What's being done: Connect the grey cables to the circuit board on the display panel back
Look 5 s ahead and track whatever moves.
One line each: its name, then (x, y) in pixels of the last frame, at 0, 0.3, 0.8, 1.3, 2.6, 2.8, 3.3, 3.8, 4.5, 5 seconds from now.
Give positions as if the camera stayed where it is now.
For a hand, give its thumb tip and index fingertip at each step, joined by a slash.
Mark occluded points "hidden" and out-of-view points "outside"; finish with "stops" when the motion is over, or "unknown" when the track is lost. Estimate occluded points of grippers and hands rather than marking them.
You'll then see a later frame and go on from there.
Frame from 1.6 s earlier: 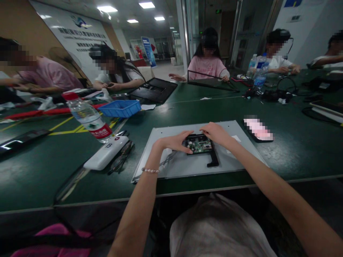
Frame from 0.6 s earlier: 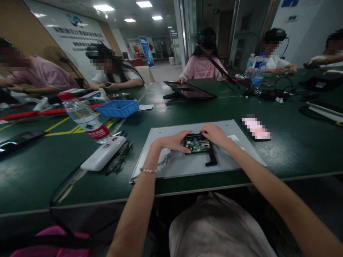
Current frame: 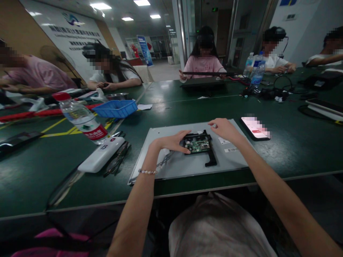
long white tape strip: hidden hidden hidden (165, 146) (165, 146) (165, 146) (166, 148) (167, 149) (170, 152) (172, 155)
short white tape strip: (223, 141) (223, 141) (223, 139) (214, 143) (215, 145) stops
grey cable bundle: (165, 159) (165, 159) (165, 159) (165, 159) (165, 159) (165, 159) (165, 159) (165, 159) (175, 148) (176, 149)
left hand: (189, 153)/(191, 130) (189, 153)/(192, 131) (189, 154)/(192, 129) (204, 144)/(211, 141) (209, 148)/(215, 149) (209, 148)/(216, 149) (175, 134)/(178, 129) (160, 144)/(165, 142) (165, 150)/(166, 147) (172, 157)/(175, 154)
right hand: (211, 127)/(208, 125) (227, 137)/(224, 133) (225, 140)/(222, 137) (216, 143)/(212, 142) (216, 145)/(209, 138) (217, 144)/(209, 138) (215, 137)/(210, 134) (211, 138)/(206, 138) (175, 169)/(171, 162) (176, 175)/(171, 166)

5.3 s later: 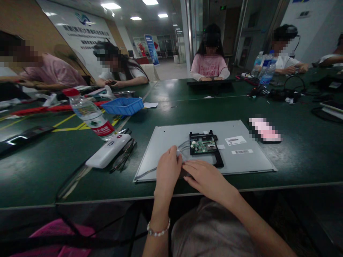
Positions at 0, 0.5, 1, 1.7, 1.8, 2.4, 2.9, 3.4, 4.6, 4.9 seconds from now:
short white tape strip: (221, 147) (221, 146) (224, 145) (229, 142) stops
grey cable bundle: (182, 148) (174, 153) stops
small white tape piece: (206, 132) (206, 132) (206, 132) (206, 132) (206, 132) (220, 130) (221, 131) hidden hidden hidden
left hand: (179, 156)/(179, 151) (187, 162)/(187, 151) (170, 147)/(172, 148) (178, 134)/(177, 126) (185, 125)/(184, 119) (192, 131)/(193, 131) (189, 133)/(191, 136) stops
right hand: (186, 179)/(180, 169) (223, 149)/(219, 146) (230, 142)/(225, 144) (214, 134)/(210, 129) (210, 134)/(206, 131) (220, 129)/(217, 130) (221, 132)/(218, 131) (211, 126)/(209, 126) (199, 133)/(196, 134) (197, 132)/(196, 133)

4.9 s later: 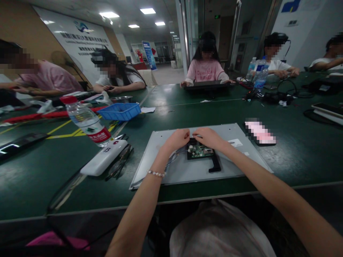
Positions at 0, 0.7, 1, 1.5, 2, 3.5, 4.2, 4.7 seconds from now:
left hand: (188, 138)/(189, 140) (261, 155)/(269, 140) (275, 162)/(291, 152) (198, 140)/(200, 128) (181, 139)/(181, 133) (194, 136)/(193, 139) stops
right hand: (195, 136)/(193, 138) (173, 115)/(175, 120) (180, 121)/(183, 126) (214, 128)/(211, 128) (224, 141)/(219, 134) (226, 143)/(224, 146) (226, 143)/(225, 145) (224, 141)/(222, 141)

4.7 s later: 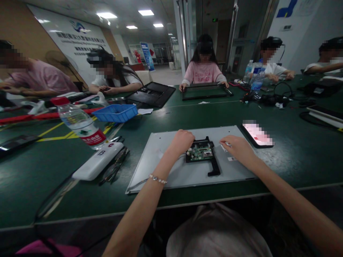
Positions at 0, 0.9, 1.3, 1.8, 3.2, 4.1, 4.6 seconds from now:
short white tape strip: (224, 147) (220, 147) (218, 147) (216, 152) stops
grey cable bundle: (140, 183) (140, 183) (140, 183) (140, 183) (140, 183) (162, 167) (172, 160)
left hand: (191, 140)/(190, 143) (192, 139)/(190, 143) (193, 140)/(191, 142) (195, 133)/(196, 132) (210, 154)/(216, 157) (190, 146)/(196, 141) (170, 165)/(169, 158)
right hand: (223, 143)/(220, 144) (222, 149)/(218, 146) (222, 147)/(218, 147) (219, 150)/(216, 149) (222, 153)/(216, 153) (222, 147)/(218, 144) (222, 148)/(218, 146)

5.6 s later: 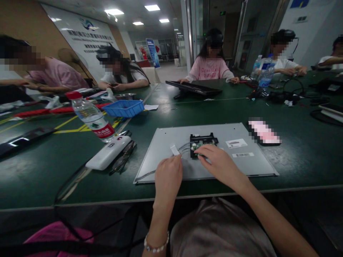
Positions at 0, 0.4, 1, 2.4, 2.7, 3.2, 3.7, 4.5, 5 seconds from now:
long white tape strip: (175, 150) (175, 152) (177, 156) hidden hidden (171, 141) (170, 139) (171, 141) (171, 142)
short white tape strip: (221, 150) (221, 150) (221, 150) hidden (221, 150) (228, 146) (230, 144) stops
grey cable bundle: (181, 149) (181, 149) (181, 151) (182, 150) (182, 149) (172, 157) stops
left hand: (181, 161)/(183, 158) (171, 157)/(175, 147) (174, 160)/(175, 150) (184, 162)/(183, 156) (181, 161)/(183, 161) (171, 149)/(173, 150) (176, 146)/(176, 146) (197, 132)/(198, 133) (214, 127)/(215, 127)
right hand: (201, 157)/(194, 154) (183, 167)/(177, 164) (180, 170)/(177, 167) (216, 157)/(210, 150) (223, 153)/(220, 149) (232, 145)/(229, 148) (237, 142)/(234, 143) (223, 127)/(220, 129) (218, 130)/(215, 125)

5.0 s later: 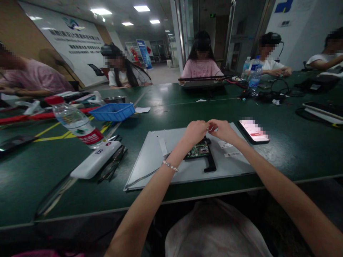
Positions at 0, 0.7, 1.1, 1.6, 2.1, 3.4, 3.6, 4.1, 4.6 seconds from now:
small white tape piece: (208, 127) (213, 133) (211, 133) (188, 135) hidden hidden hidden hidden hidden
left hand: (206, 129)/(207, 129) (188, 150)/(188, 132) (188, 161)/(189, 133) (188, 161)/(188, 131) (188, 161)/(186, 132) (187, 161)/(188, 132) (188, 161)/(189, 133) (187, 161)/(189, 132) (197, 156)/(193, 130)
right hand: (210, 132)/(206, 128) (214, 133)/(212, 134) (213, 133)/(210, 133) (193, 135)/(190, 136) (191, 139)/(188, 140) (190, 137)/(188, 137) (190, 139)/(189, 140) (191, 134)/(190, 137) (226, 142)/(223, 140)

